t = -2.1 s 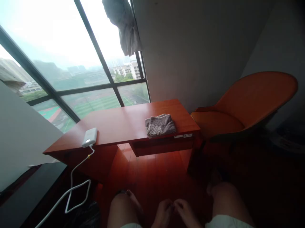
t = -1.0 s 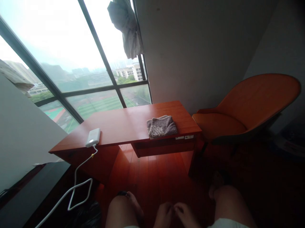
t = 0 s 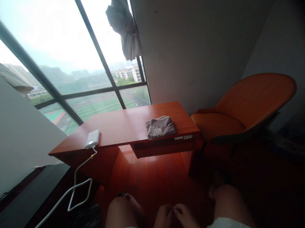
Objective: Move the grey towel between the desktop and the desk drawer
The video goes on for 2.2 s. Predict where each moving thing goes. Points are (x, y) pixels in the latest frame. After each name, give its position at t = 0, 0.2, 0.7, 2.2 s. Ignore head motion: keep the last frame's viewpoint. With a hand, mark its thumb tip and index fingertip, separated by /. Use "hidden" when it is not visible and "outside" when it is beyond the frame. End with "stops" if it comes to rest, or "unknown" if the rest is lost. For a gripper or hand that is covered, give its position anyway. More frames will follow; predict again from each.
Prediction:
red-brown wooden desk drawer: (163, 149) (163, 149) (163, 149) (167, 154)
left hand: (174, 211)/(174, 207) (174, 211)/(174, 207) (175, 210)/(174, 208) (166, 201)/(169, 201)
right hand: (175, 210)/(172, 213) (176, 211)/(172, 213) (176, 212)/(172, 213) (175, 163)/(177, 162)

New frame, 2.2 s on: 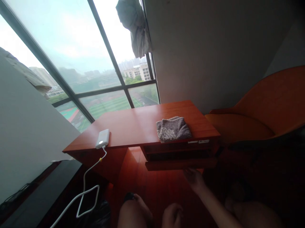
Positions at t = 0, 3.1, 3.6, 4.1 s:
grey patterned towel: (173, 129) (177, 174) (175, 174) (176, 170)
red-brown wooden desk drawer: (180, 158) (189, 192) (189, 192) hidden
left hand: (180, 212)/(184, 212) (166, 171)/(161, 165) (162, 175)/(162, 173) (189, 185)/(186, 170)
right hand: (189, 168)/(191, 167) (248, 197)/(251, 201) (249, 198)/(255, 208) unknown

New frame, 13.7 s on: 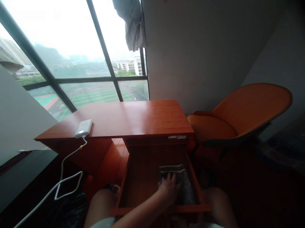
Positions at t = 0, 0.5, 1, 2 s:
grey patterned towel: (177, 184) (144, 185) (145, 185) (180, 181)
left hand: (177, 200)/(182, 183) (137, 201)/(150, 185) (139, 197)/(152, 185) (184, 197)/(187, 181)

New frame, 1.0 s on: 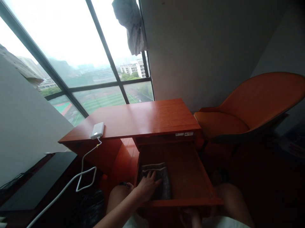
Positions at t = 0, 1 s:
grey patterned towel: (156, 180) (190, 176)
left hand: (151, 191)/(162, 180) (194, 191)/(196, 176)

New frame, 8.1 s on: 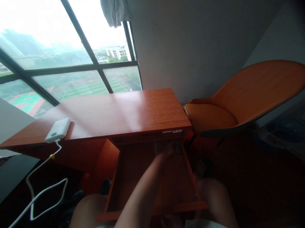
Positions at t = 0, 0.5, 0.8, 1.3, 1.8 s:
grey patterned towel: (168, 148) (171, 164) (175, 183) (157, 185) (136, 187)
left hand: (173, 145)/(174, 139) (179, 173)/(179, 163) (181, 203)/(182, 186) (152, 199)/(160, 186) (129, 206)/(139, 183)

